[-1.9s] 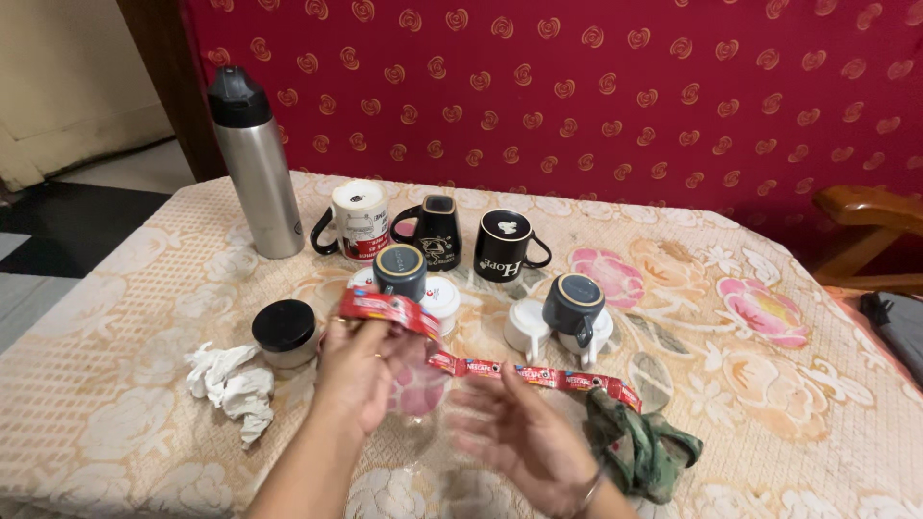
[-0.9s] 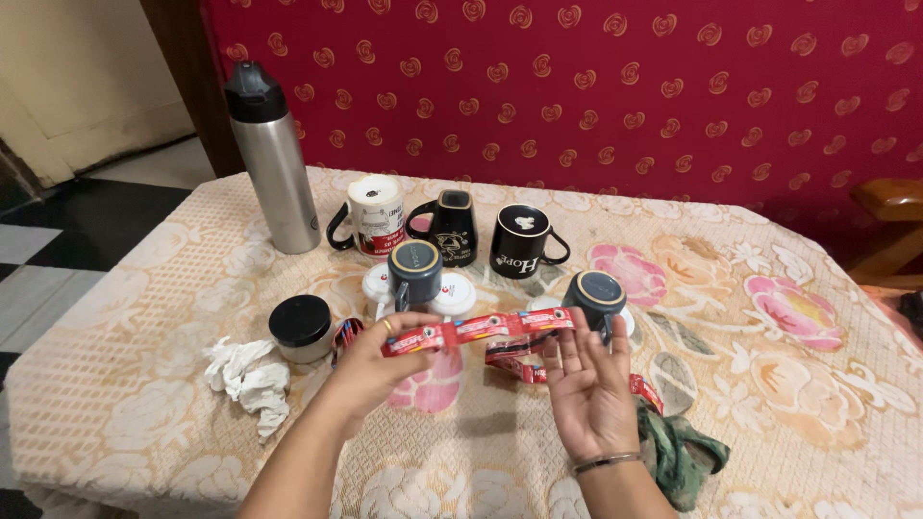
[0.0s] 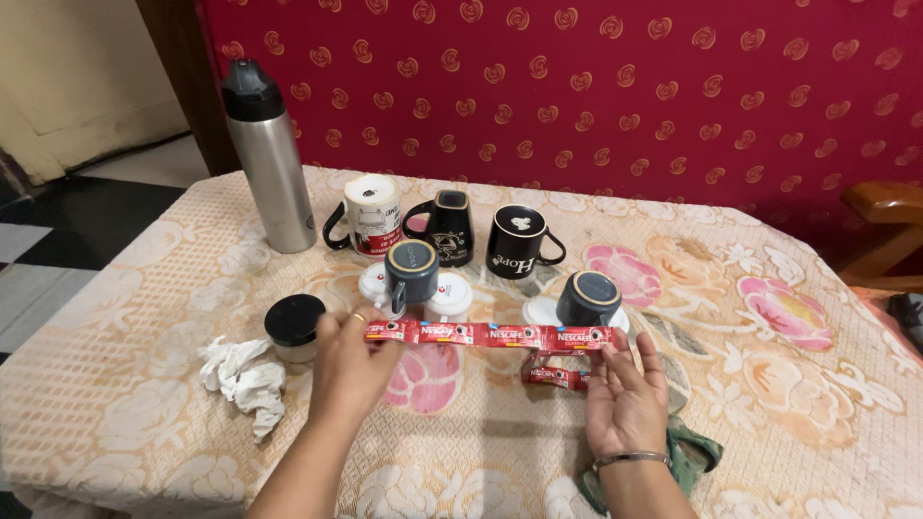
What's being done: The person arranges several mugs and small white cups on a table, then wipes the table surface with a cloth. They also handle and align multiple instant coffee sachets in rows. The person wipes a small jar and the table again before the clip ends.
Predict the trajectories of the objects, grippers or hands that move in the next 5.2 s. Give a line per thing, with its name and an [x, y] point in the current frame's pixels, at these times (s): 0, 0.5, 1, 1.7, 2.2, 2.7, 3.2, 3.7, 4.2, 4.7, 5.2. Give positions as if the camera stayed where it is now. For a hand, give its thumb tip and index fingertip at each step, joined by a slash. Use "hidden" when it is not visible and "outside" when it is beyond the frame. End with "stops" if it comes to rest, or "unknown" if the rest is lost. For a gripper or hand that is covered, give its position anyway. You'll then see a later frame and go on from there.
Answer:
red Nescafe sachet strip: [508, 336] [526, 337] [554, 372] [522, 342] [541, 334] [559, 324] [536, 363] [550, 356] [549, 375] [562, 370] [565, 403]
left hand: [396, 344]/[381, 320] [370, 331]/[371, 313] [358, 351]/[367, 326] [495, 338]/[503, 333] [526, 340]/[513, 331] [532, 396]/[517, 338] [442, 377]/[431, 346] [443, 362]/[426, 343] [463, 369]/[440, 356] [482, 357]/[475, 348] [496, 411]/[467, 390]
right hand: [617, 353]/[644, 337] [625, 356]/[648, 339] [642, 347]/[650, 333] [541, 353]/[536, 341] [554, 333]/[538, 291] [625, 285]/[610, 252] [628, 349]/[620, 340] [642, 364]/[652, 362] [684, 356]/[696, 370] [676, 349]/[664, 357] [682, 353]/[671, 359]

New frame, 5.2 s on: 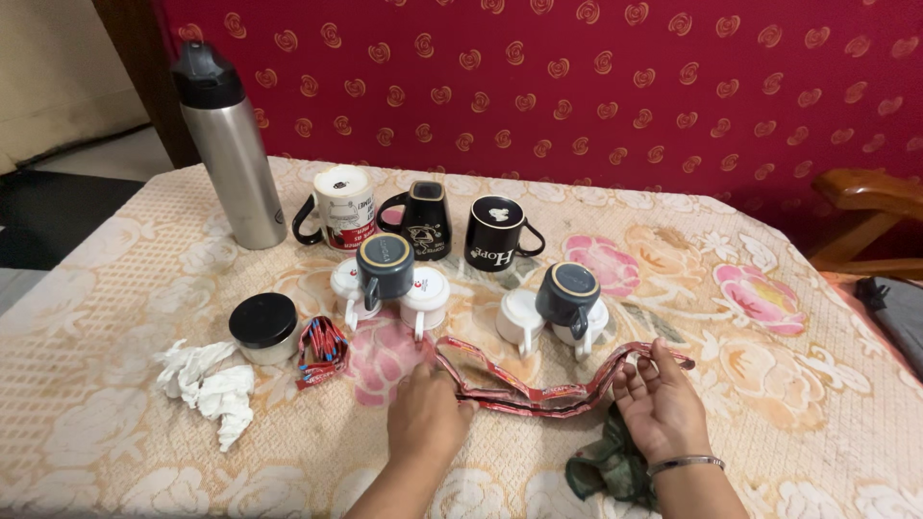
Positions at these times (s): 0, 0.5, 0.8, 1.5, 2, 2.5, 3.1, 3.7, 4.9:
red Nescafe sachet strip: [545, 399] [563, 400] [568, 399] [598, 400] [587, 396] [554, 425] [533, 418] [541, 407] [526, 368]
left hand: [475, 409]/[445, 388] [492, 362]/[441, 376] [453, 367]/[453, 361] [491, 429]/[494, 392] [434, 398]/[439, 400] [399, 413]/[411, 392] [380, 444]/[387, 393] [382, 449]/[381, 421] [382, 375]/[376, 355]
right hand: [661, 345]/[651, 352] [651, 346]/[640, 354] [662, 342]/[653, 354] [685, 346]/[679, 363] [734, 351]/[715, 361] [692, 355]/[682, 367] [682, 374]/[680, 359] [683, 373]/[684, 350] [677, 380]/[690, 368]

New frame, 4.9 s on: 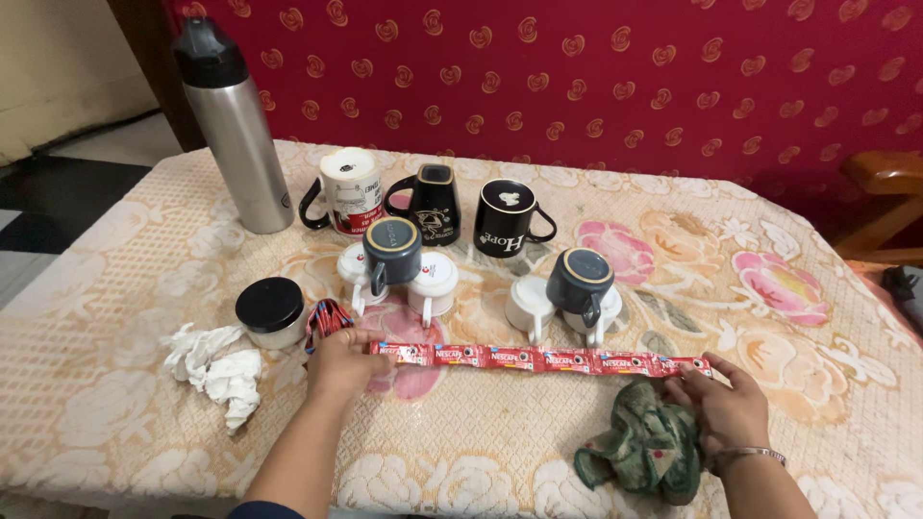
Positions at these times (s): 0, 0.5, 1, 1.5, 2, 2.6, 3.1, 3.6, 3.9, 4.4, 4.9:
red Nescafe sachet strip: [537, 359] [522, 367] [490, 362] [529, 372] stops
red Nescafe sachet strip: [327, 320] [327, 320] [322, 313] [354, 300] [480, 388] [515, 376] [496, 405] [496, 394] [475, 381] [490, 384] [499, 382]
left hand: [389, 362]/[383, 341] [378, 358]/[371, 340] [348, 368]/[333, 327] [351, 308]/[339, 297] [439, 369]/[457, 378] [480, 371]/[490, 370] [457, 372]/[456, 372] [383, 331]/[406, 323] [335, 314]/[364, 290] [431, 322]/[478, 298] [465, 344]/[503, 340]
right hand: [692, 371]/[705, 359] [681, 362]/[707, 349] [514, 361]/[513, 351] [506, 366]/[503, 351] [520, 397]/[511, 369] [547, 379]/[547, 363] [552, 377]/[555, 364] [586, 373]/[579, 385] [613, 375]/[601, 384] [568, 362]/[522, 369] [511, 434]/[489, 409]

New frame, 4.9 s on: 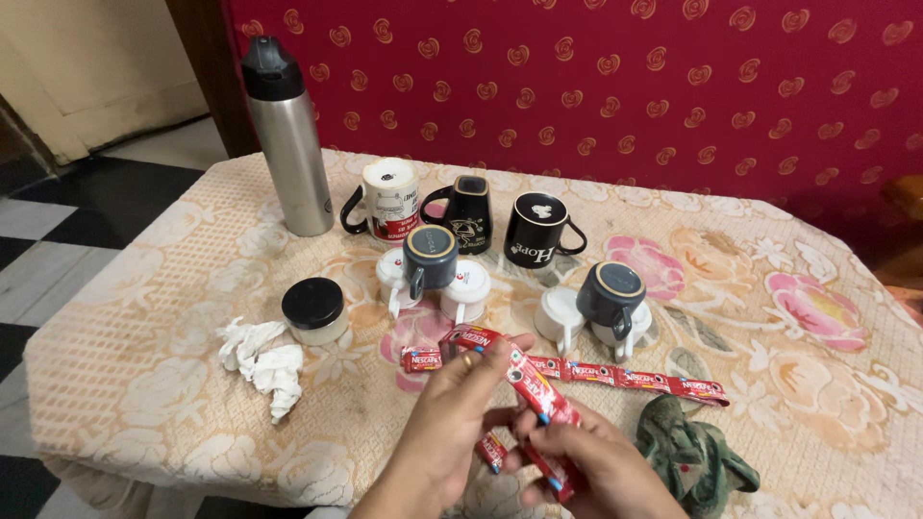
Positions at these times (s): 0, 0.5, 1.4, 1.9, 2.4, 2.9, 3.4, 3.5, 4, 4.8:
red Nescafe sachet strip: [531, 386] [530, 359] [558, 403] [547, 370] [559, 396] [590, 451] [574, 394] [568, 406] [563, 408] [556, 406]
left hand: [498, 348]/[533, 347] [441, 325]/[454, 321] [550, 422]/[536, 409] [504, 380]/[494, 374] [552, 464]/[518, 337] [562, 489]/[576, 397] [540, 432]/[501, 410] [529, 428]/[497, 418] [515, 473]/[495, 436] [455, 421]/[460, 415]
right hand: [538, 439]/[517, 413] [640, 424]/[614, 465] [599, 375]/[551, 356] [658, 362]/[622, 334] [613, 366]/[578, 336] [627, 389]/[564, 374] [713, 363]/[677, 349] [724, 365]/[689, 355] [702, 377]/[681, 359] [707, 385]/[689, 380]

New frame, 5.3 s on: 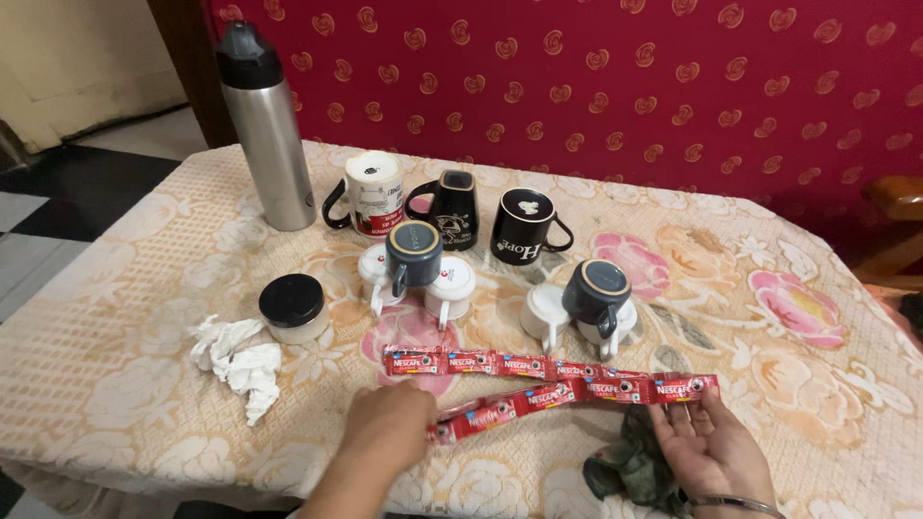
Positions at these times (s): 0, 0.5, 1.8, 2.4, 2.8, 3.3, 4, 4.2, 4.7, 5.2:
red Nescafe sachet strip: [562, 395] [560, 416] [568, 409] [576, 411] [573, 410] [574, 418] [565, 423] [568, 418] [563, 413] [556, 419]
green patterned cloth: [629, 466] [629, 466] [814, 365] [799, 396] stops
left hand: [418, 443]/[427, 428] [430, 462]/[413, 425] [419, 409]/[417, 386] [411, 386]/[403, 371] [414, 391]/[406, 375] [410, 393]/[403, 378] [403, 395]/[400, 377] [403, 395]/[399, 382] [397, 388]/[391, 375] [481, 409]/[451, 359]
right hand: [712, 392]/[700, 386] [699, 385]/[688, 383] [827, 391]/[881, 379] [671, 448]/[673, 424] [694, 414]/[705, 424] [692, 403]/[684, 398] [688, 413]/[697, 403] [692, 417]/[709, 412] [686, 410]/[707, 402] [666, 382]/[703, 365]

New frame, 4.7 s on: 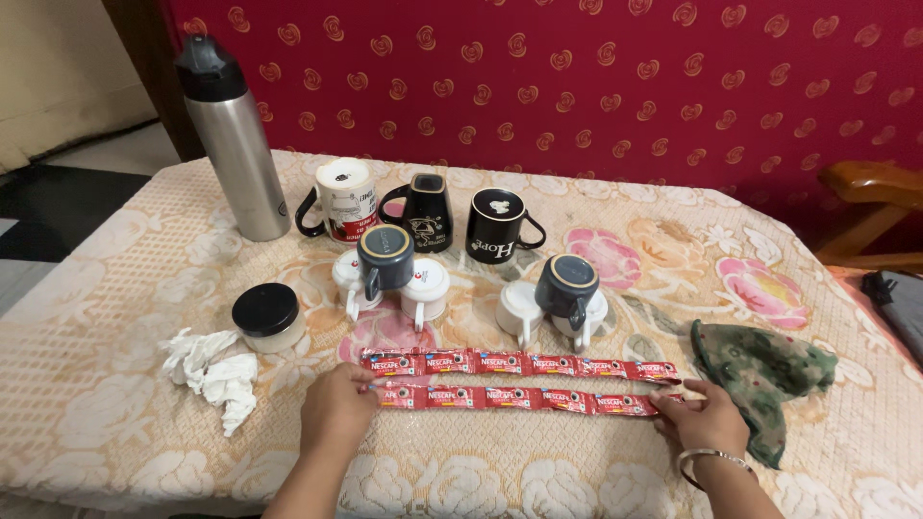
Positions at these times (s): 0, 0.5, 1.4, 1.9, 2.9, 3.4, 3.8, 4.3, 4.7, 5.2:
crumpled white tissue: [212, 373] [212, 373] [212, 373] [208, 357] [457, 377] [461, 359] [493, 339] [487, 333] [521, 368] [471, 341]
small jar with black lid: [268, 317] [268, 317] [268, 317] [268, 317] [268, 317] [264, 314] [437, 311] [456, 323] [473, 328] [457, 324]
left hand: [376, 393]/[369, 380] [458, 408]/[428, 360] [434, 399]/[404, 360] [245, 387]/[230, 326] [365, 338]/[361, 315] [287, 324]/[238, 296] [413, 303]/[410, 307] [437, 306]/[452, 314] [437, 301]/[454, 310] [453, 313]/[453, 313]
right hand: [659, 397]/[679, 388] [638, 371]/[673, 353] [575, 384]/[608, 340] [496, 406]/[506, 375] [458, 367]/[452, 344] [471, 357]/[463, 345] [491, 355]/[509, 339] [497, 351]/[510, 339] [507, 356]/[515, 348] [479, 364]/[490, 350]

